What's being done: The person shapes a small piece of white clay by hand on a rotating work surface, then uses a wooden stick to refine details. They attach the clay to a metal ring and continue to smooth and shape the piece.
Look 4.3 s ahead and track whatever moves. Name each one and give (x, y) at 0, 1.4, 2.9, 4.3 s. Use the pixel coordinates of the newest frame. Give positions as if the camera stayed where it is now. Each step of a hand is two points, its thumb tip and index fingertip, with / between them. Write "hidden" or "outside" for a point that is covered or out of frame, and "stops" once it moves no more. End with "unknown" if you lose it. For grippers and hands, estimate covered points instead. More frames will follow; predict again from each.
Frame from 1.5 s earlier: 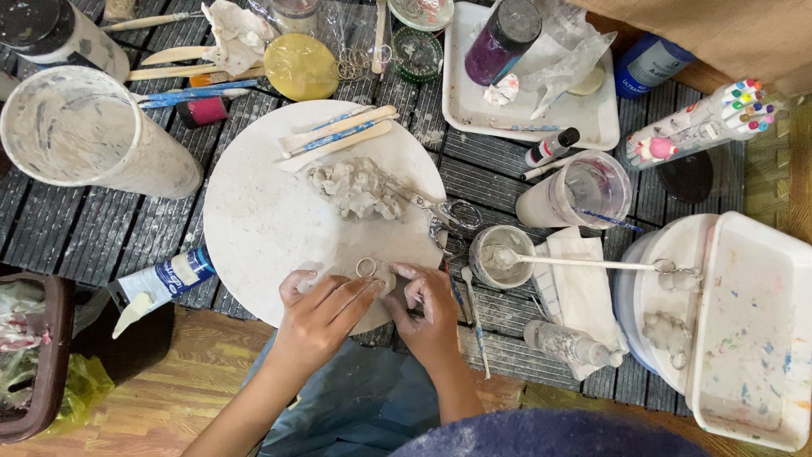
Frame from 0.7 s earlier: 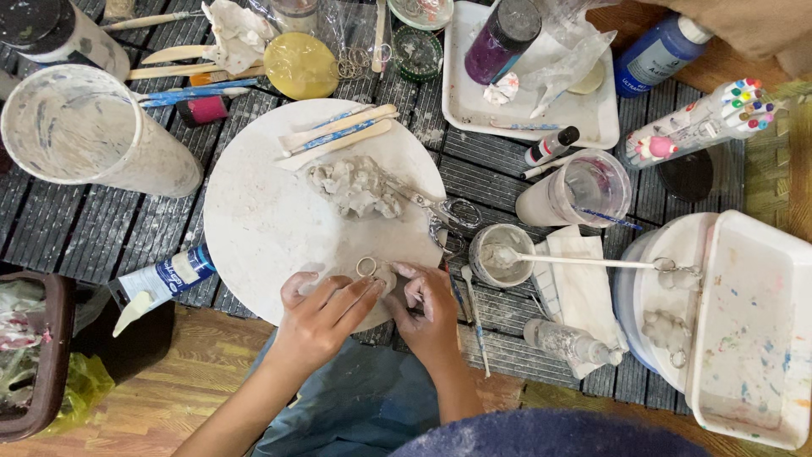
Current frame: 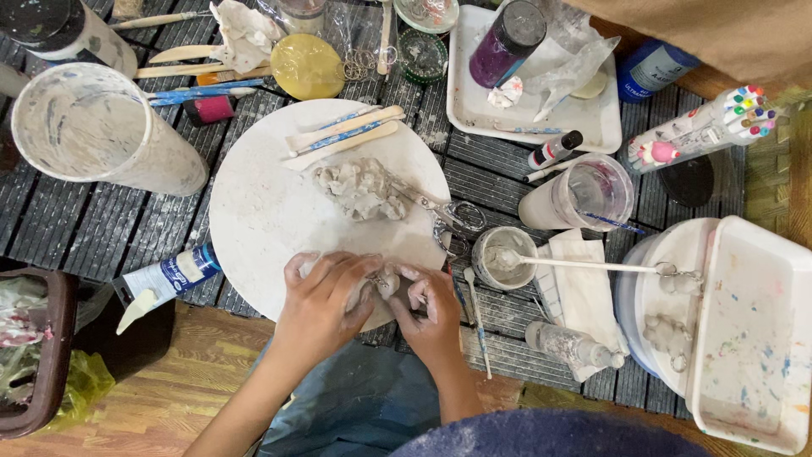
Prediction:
small clay piece with metal ring: (384, 282) (401, 258) (411, 256) (411, 256)
pointed wooden sculpting stick: hidden (408, 321) (437, 242) (442, 245)
left hand: (367, 293)/(374, 267) (388, 281)/(380, 266) (388, 288)/(390, 275) (383, 278)/(385, 261)
right hand: (390, 292)/(414, 300) (403, 278)/(419, 305) (444, 255)/(457, 232) (463, 314)/(477, 314)

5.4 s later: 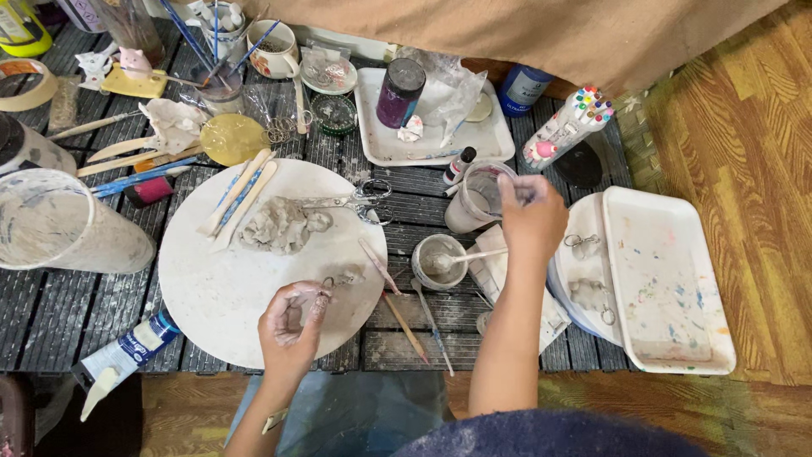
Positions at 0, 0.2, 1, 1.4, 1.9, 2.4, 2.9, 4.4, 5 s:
small clay piece with metal ring: (344, 275) (344, 275) (344, 275) (341, 274) (339, 273) (340, 276) (342, 291) (210, 323) (205, 325)
thin blue paintbrush: (507, 189) (507, 177) (523, 259) (418, 324) (413, 321) (416, 324) (428, 326) (305, 258) (304, 263)
left hand: (322, 303)/(319, 292) (319, 301)/(315, 288) (317, 293)/(312, 279) (318, 289)/(311, 274) (316, 291)/(311, 277) (316, 295)/(309, 280) (318, 317)/(311, 302) (201, 326)/(188, 315) (197, 326)/(184, 317)
right hand: (508, 178)/(517, 187) (495, 178)/(503, 183) (520, 234)/(520, 239) (424, 327)/(425, 316) (416, 325)/(419, 315) (421, 326)/(420, 315) (435, 327)/(431, 319) (312, 243)/(304, 249) (311, 246)/(307, 255)

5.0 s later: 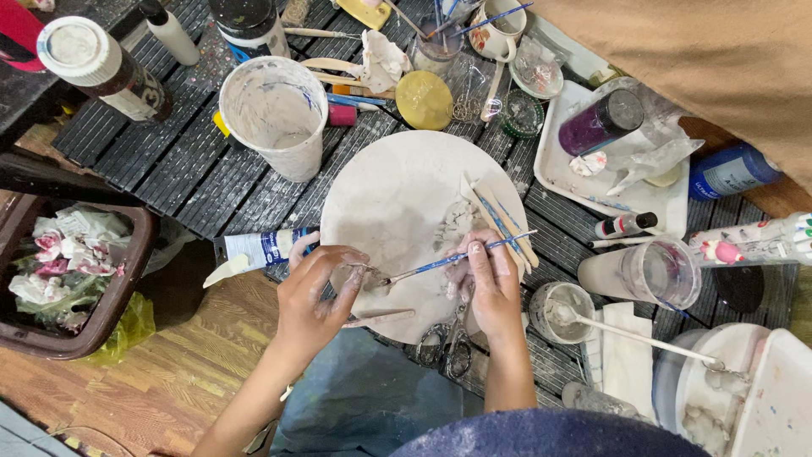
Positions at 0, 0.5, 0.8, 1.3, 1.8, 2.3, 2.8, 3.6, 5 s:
small clay piece with metal ring: (373, 278) (378, 282) (378, 283) (377, 282) (378, 283) (378, 282) (381, 281) (421, 300) (471, 287)
thin blue paintbrush: (459, 256) (467, 268) (465, 271) (449, 316) (465, 301) (465, 296) (481, 323) (486, 370) (502, 304)
left hand: (358, 273)/(357, 261) (352, 273)/(353, 264) (355, 274)/(354, 267) (351, 275)/(350, 268) (350, 282)/(350, 271) (355, 289)/(356, 278) (356, 281)/(357, 270) (403, 278)/(404, 272) (437, 290)/(438, 274)
right hand: (476, 245)/(465, 250) (485, 257)/(472, 256) (484, 262)/(472, 259) (459, 318)/(452, 314) (484, 302)/(474, 297) (483, 297)/(471, 290) (508, 325)/(491, 323) (493, 379)/(505, 378) (471, 296)/(494, 303)

